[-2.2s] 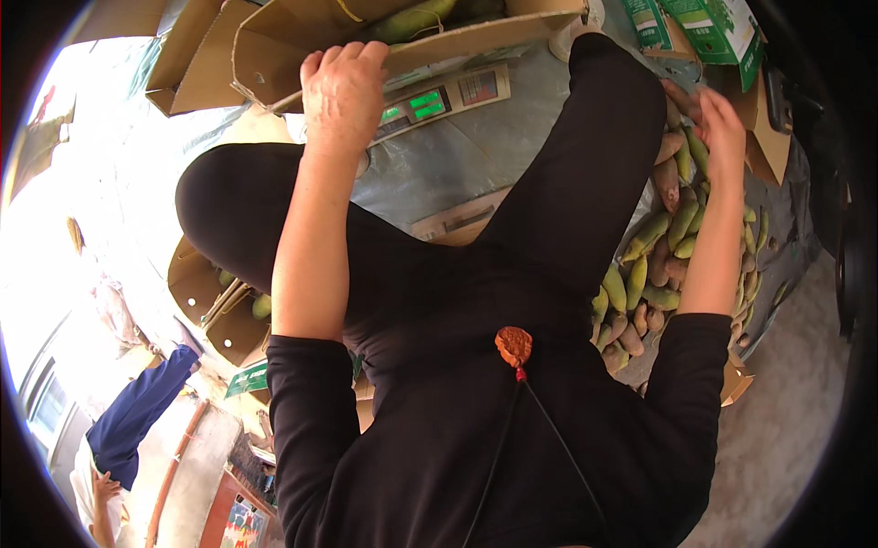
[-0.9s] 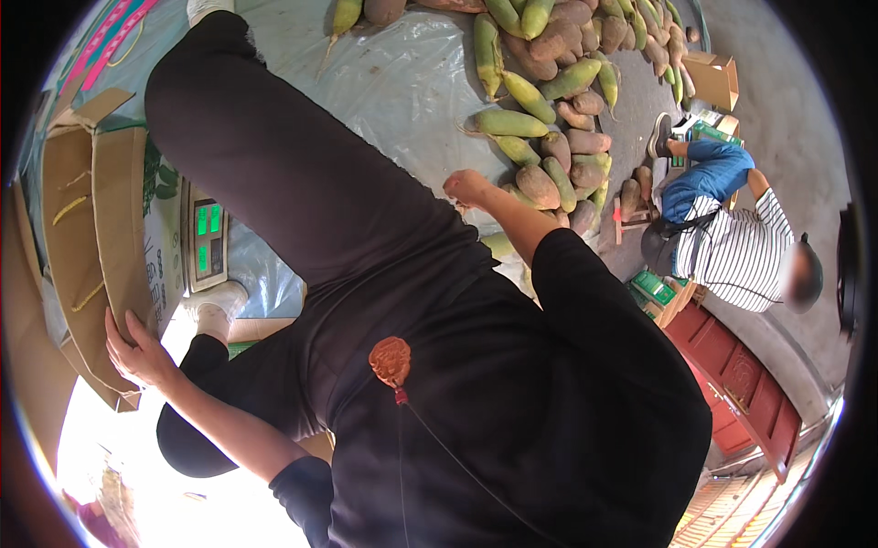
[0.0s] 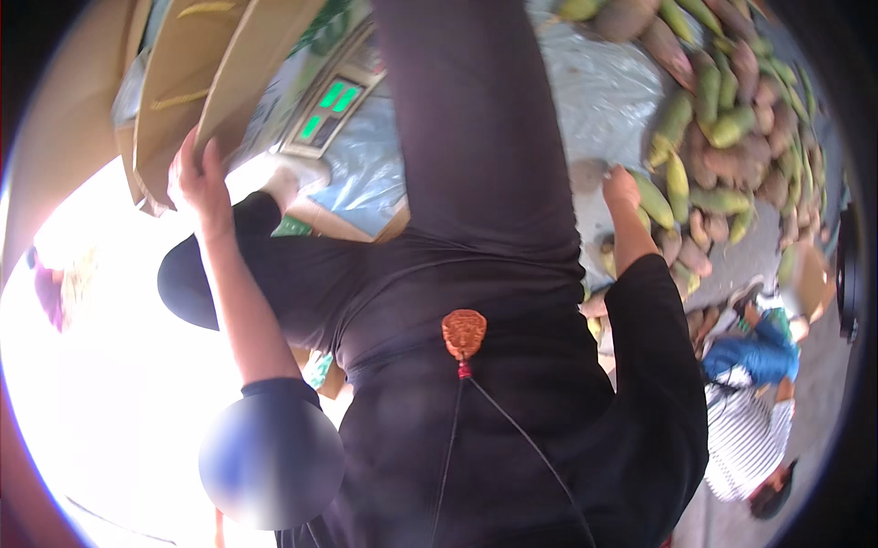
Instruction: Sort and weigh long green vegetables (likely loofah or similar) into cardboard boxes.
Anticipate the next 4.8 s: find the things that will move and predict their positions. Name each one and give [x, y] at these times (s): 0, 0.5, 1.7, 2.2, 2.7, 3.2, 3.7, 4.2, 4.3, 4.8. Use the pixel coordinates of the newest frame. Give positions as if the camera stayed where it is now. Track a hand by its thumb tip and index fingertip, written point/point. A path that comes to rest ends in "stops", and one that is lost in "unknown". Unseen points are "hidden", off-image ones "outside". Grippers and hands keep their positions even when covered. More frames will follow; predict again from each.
long green radish with thin root: hidden hidden hidden hidden hidden hidden hidden [180, 39] [200, 20] [232, 32]
left hand: [214, 139]/[201, 125] [219, 143]/[204, 130] [230, 128]/[208, 120] [233, 127]/[206, 121] [237, 130]/[214, 124] [199, 152]/[186, 147] [197, 151]/[188, 141] [203, 152]/[196, 144] [208, 146]/[201, 136] [196, 157]/[196, 142]
right hand: [608, 180]/[617, 174] [608, 179]/[614, 173] [626, 175]/[626, 174] [659, 81]/[655, 78] [650, 32]/[642, 27] outside unknown

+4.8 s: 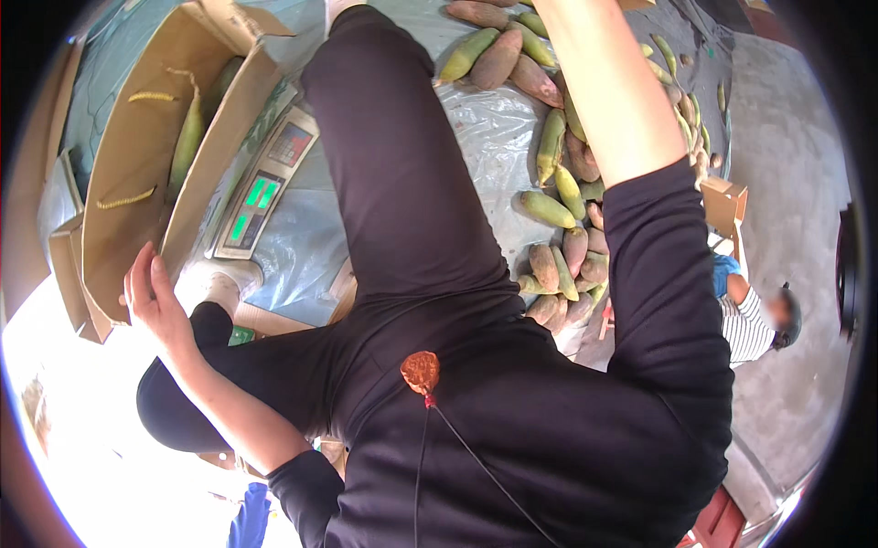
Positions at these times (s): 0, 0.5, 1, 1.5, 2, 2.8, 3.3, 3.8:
long green radish with thin root: [203, 109] [207, 130] [211, 149] stops
large reddish-brown radish: [497, 58] [497, 58] [494, 63] [502, 49] outside [157, 216] stops
left hand: [152, 260]/[148, 245] [130, 271]/[128, 255] [139, 268]/[140, 253] [149, 256]/[145, 249] [161, 268]/[153, 264] [151, 270]/[141, 259] [148, 256]/[139, 241] [156, 250]/[144, 245]
right hand: outside [511, 149]/[512, 149] [485, 71]/[502, 82] [510, 53]/[507, 62] outside [155, 51]/[165, 29] [555, 105]/[552, 101] [529, 109]/[530, 106]

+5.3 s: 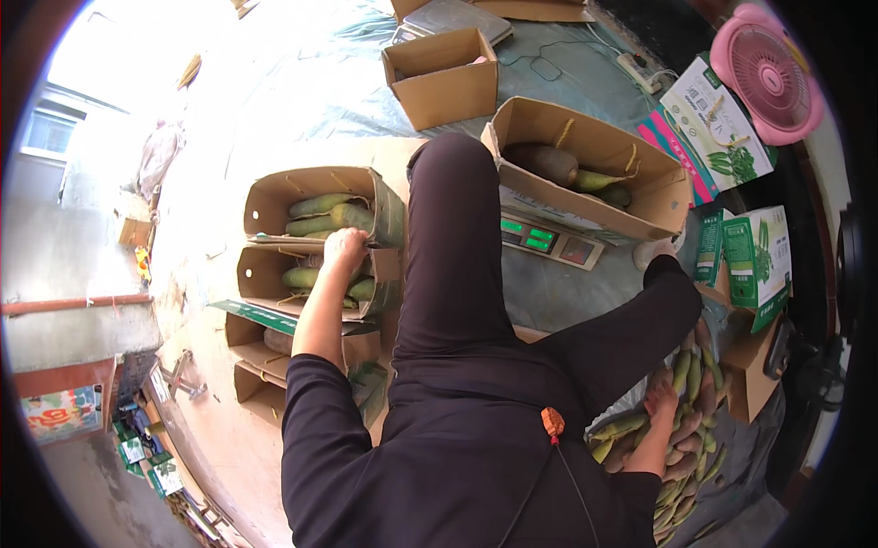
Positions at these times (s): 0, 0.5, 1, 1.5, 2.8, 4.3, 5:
open cardboard box with yellow rope handles: [587, 171] [587, 171] [587, 171] [588, 168] [585, 169] [348, 164] [327, 188]
plump green radish: [354, 216] [354, 216] [354, 216] [363, 220] [529, 180] [529, 180] hidden
left hand: [363, 254]/[362, 246] [362, 264]/[365, 258] [347, 304]/[336, 280] [361, 214]/[350, 190] [487, 143]/[482, 152] [267, 140]/[263, 142] [268, 159]/[256, 155]
right hand: [662, 383]/[664, 376] [727, 338]/[730, 329] [723, 196]/[721, 183] [684, 198]/[695, 190] [676, 204]/[685, 211] [423, 135]/[439, 143] [412, 138]/[424, 149]

